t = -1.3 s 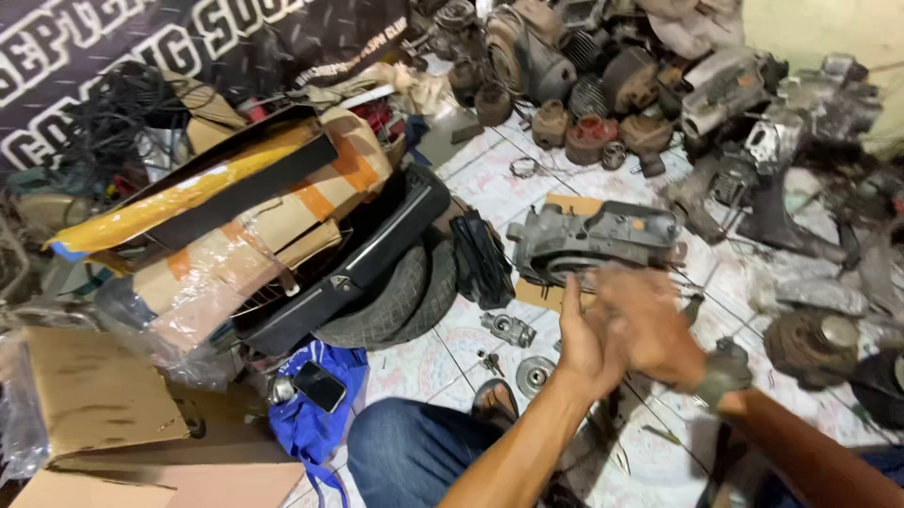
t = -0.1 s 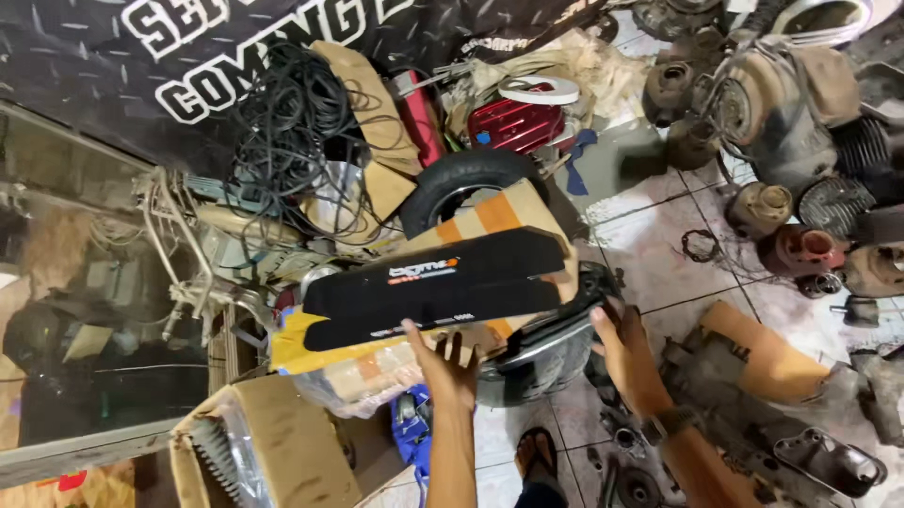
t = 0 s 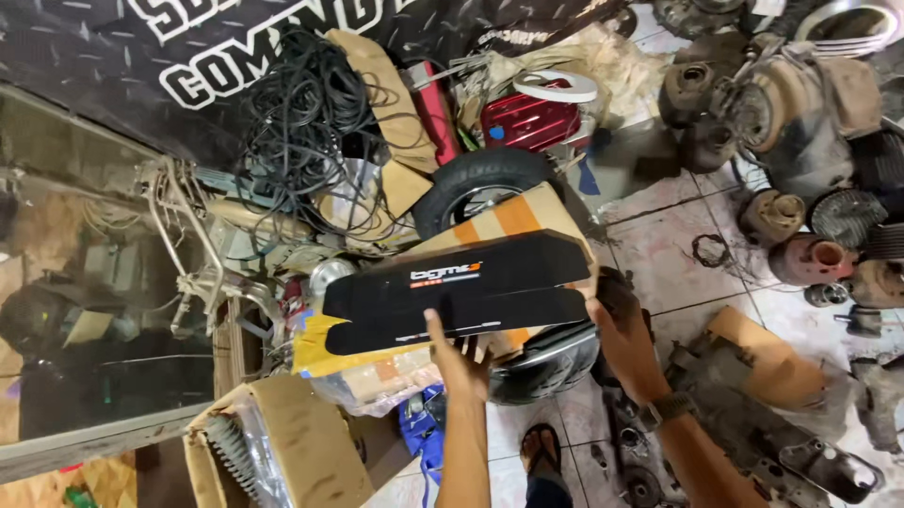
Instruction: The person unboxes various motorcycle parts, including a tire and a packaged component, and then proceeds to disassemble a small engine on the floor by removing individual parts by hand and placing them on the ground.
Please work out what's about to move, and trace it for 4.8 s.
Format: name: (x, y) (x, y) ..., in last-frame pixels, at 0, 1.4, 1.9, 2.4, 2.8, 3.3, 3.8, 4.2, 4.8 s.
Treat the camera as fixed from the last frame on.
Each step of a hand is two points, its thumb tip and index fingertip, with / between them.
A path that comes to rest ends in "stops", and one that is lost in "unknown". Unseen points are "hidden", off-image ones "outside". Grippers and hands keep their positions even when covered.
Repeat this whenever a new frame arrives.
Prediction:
flat black bgm box with yellow wrapper: (449, 294) (462, 341) (453, 374) (450, 377) (447, 371) (445, 372) (388, 390) (383, 500) outside
seat wrapped in cardboard and orange tape: (487, 229) (454, 266) (442, 283) (441, 286) (442, 285) (442, 286) (443, 303) stops
left hand: (426, 298)/(435, 333) (454, 364)/(446, 367) (437, 392)/(436, 396) (436, 396)/(449, 387) (432, 385)/(445, 377) (433, 387)/(448, 380) (377, 409)/(391, 397) outside/(383, 502) outside
right hand: (589, 295)/(611, 284) (459, 268)/(482, 273) (465, 300)/(484, 299) (463, 302)/(481, 293) (463, 301)/(484, 290) (469, 295)/(473, 276) (599, 314)/(605, 305) (513, 392)/(521, 337) (518, 356)/(526, 324)

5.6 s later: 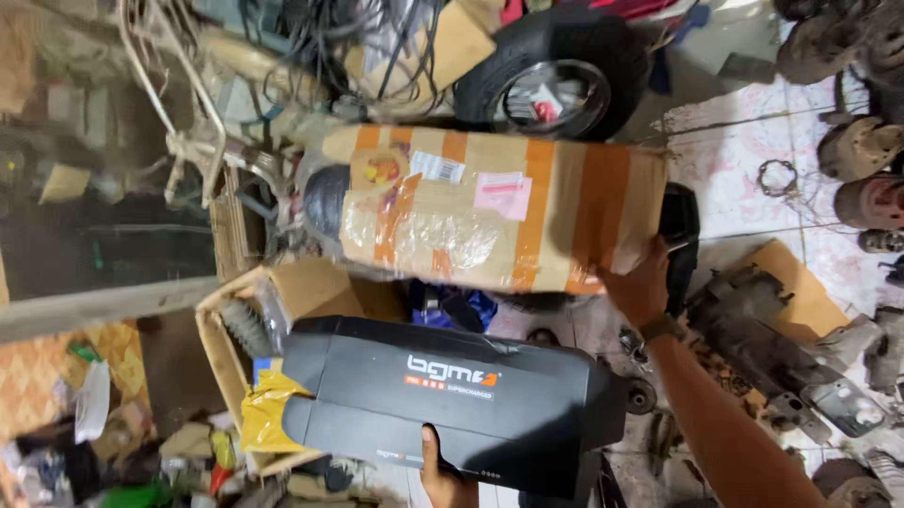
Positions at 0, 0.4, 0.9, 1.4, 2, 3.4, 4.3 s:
flat black bgm box with yellow wrapper: (445, 402) (446, 306) (476, 270) (457, 318) (446, 323) (433, 305) (424, 305)
seat wrapped in cardboard and orange tape: (492, 209) (483, 196) (485, 169) (479, 196) stops
black tire on chrome rim: (554, 82) (554, 82) (554, 82) (554, 82) (541, 76) (726, 57) (744, 50)
left hand: (425, 432)/(437, 413) (424, 320)/(443, 304) (435, 266)/(451, 262) (457, 252)/(429, 287) (483, 191)/(423, 222) (511, 173)/(457, 190) (513, 175)/(459, 194)
right hand: (595, 263)/(654, 235) (637, 273)/(657, 262) (679, 189)/(675, 192) (634, 51)/(635, 34) (576, 79)/(571, 22) (760, 59)/outside (776, 52)/outside

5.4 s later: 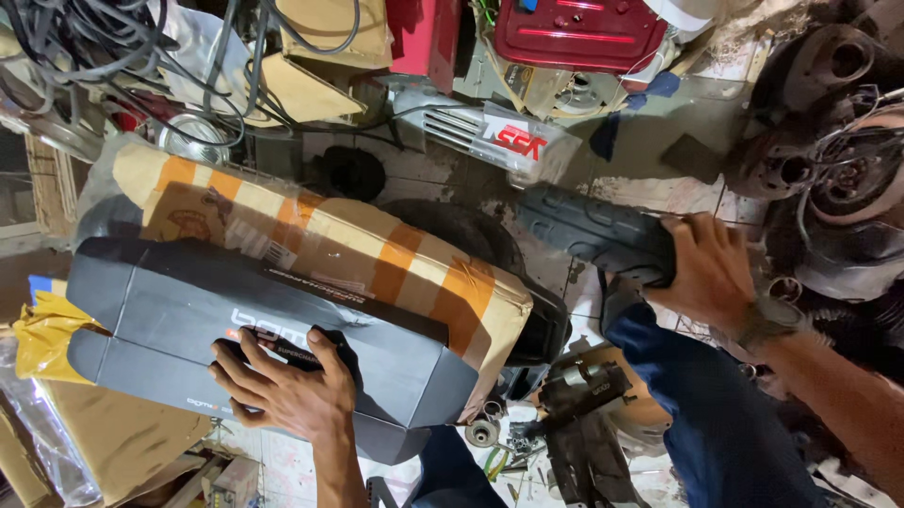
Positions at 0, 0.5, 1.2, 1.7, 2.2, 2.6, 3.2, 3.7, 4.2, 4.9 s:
black tire on chrome rim: (621, 243) (624, 247) (645, 224) (653, 219) (653, 217) (646, 211) (646, 219) (648, 226) (634, 231) (631, 237)
clear zip bag with red stickers: (523, 143) (523, 143) (523, 143) (527, 146) (516, 146) (502, 138) (514, 149) (519, 154) (510, 164) (493, 150)
left hand: (309, 329)/(239, 333) (355, 254)/(293, 250) (480, 167)/(462, 188) (467, 162)/(463, 167) (469, 164)/(465, 168) (469, 172)/(482, 184) (503, 208)/(484, 178) (498, 217)/(486, 197) (467, 202)/(482, 190) (488, 193)/(481, 175)
right hand: (646, 286)/(667, 221) (646, 301)/(662, 224) (706, 284)/(736, 208) (717, 280)/(748, 200) (717, 281)/(744, 199) (699, 277)/(722, 198) (694, 284)/(720, 204) (688, 285)/(714, 207) (678, 293)/(703, 216) (671, 293)/(696, 224)

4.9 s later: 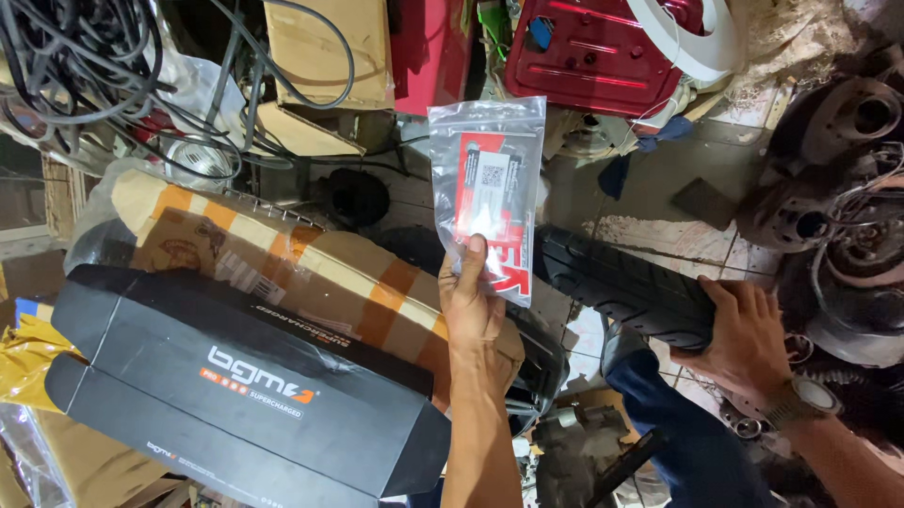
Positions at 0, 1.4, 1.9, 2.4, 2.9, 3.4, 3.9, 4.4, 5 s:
flat black bgm box with yellow wrapper: (247, 388) (247, 388) (247, 388) (247, 388) (247, 388) (247, 388) (258, 383) (282, 377) (287, 367)
black tire on chrome rim: (633, 289) (623, 290) (622, 299) (619, 296) (629, 294) (631, 292) (608, 299) (539, 273) (501, 250)
clear zip bag with red stickers: (487, 198) (482, 190) (495, 214) (448, 198) (505, 111) (576, 64) stops
left hand: (479, 242)/(475, 220) (464, 251)/(452, 232) (459, 261)/(462, 272) (426, 245)/(419, 241) (497, 134)/(483, 130) (431, 307)/(409, 284) (318, 401)/(238, 411) (329, 396)/(249, 404) (329, 393)/(253, 399)
right hand: (673, 349)/(704, 279) (664, 351)/(698, 286) (659, 358)/(691, 288) (658, 361)/(691, 290) (658, 359)/(688, 290) (654, 361)/(680, 290) (612, 360)/(631, 287) (528, 315)/(552, 244) (482, 280)/(492, 204)

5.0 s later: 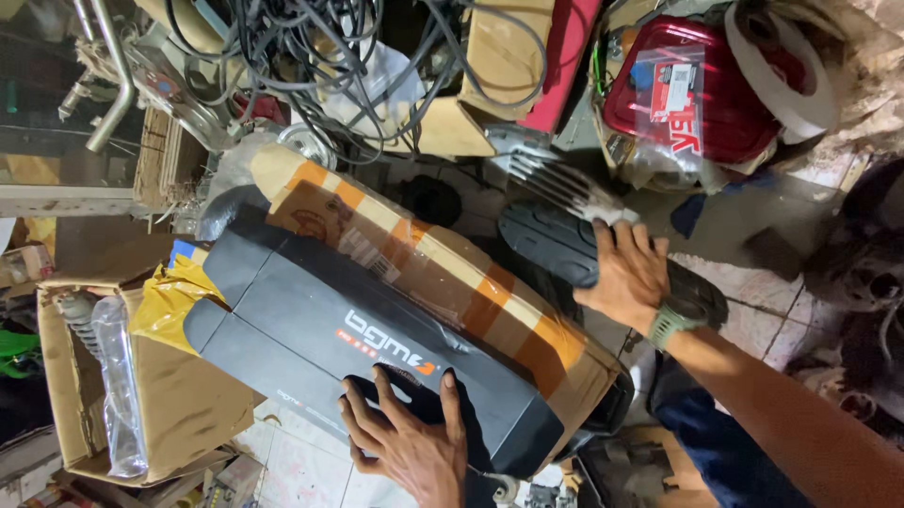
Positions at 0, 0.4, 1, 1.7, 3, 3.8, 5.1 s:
flat black bgm box with yellow wrapper: (367, 353) (365, 344) (360, 347) (363, 355) (379, 180) (379, 180) hidden
black tire on chrome rim: (600, 265) (574, 237) (578, 193) (579, 196) (609, 165) (604, 161) (596, 162)
left hand: (448, 375)/(374, 371) (446, 373)/(373, 370) (442, 376)/(372, 372) (433, 379)/(366, 371) (610, 171)/(562, 134) stops
right hand: (575, 292)/(599, 220) (536, 262)/(554, 193) (535, 199)/(551, 136) (532, 218)/(544, 169) (609, 102)/(611, 90) (617, 131)/(614, 130) (617, 55)/(634, 32)

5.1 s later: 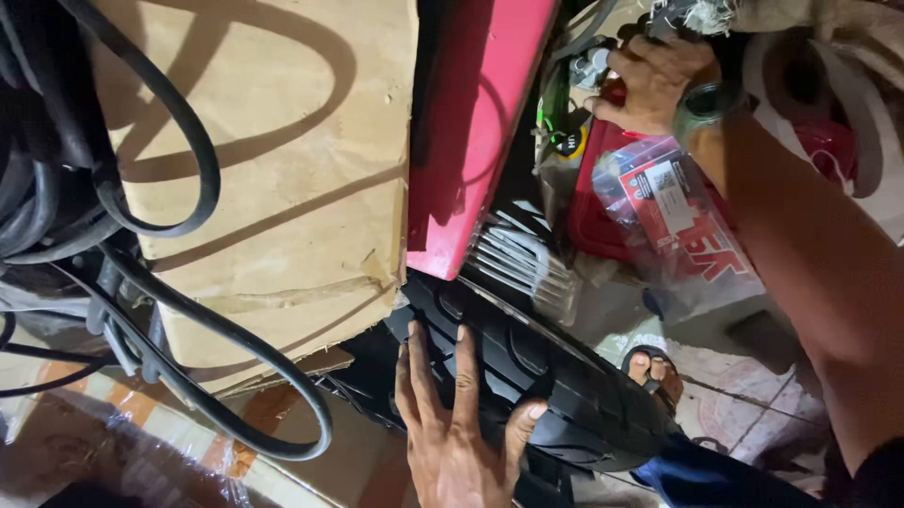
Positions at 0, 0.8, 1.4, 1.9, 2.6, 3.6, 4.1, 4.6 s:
black tire on chrome rim: (523, 378) (514, 359) (507, 348) (507, 336) (525, 338) stops
clear zip bag with red stickers: (678, 226) (673, 186) (671, 223) stops
left hand: (543, 404)/(464, 331) (537, 398)/(464, 325) (527, 390)/(464, 322) (521, 382)/(455, 304) outside/(796, 451) unknown
right hand: (587, 105)/(615, 66) (640, 211)/(641, 175) (593, 431)/(600, 361) (579, 410)/(595, 346) outside unknown

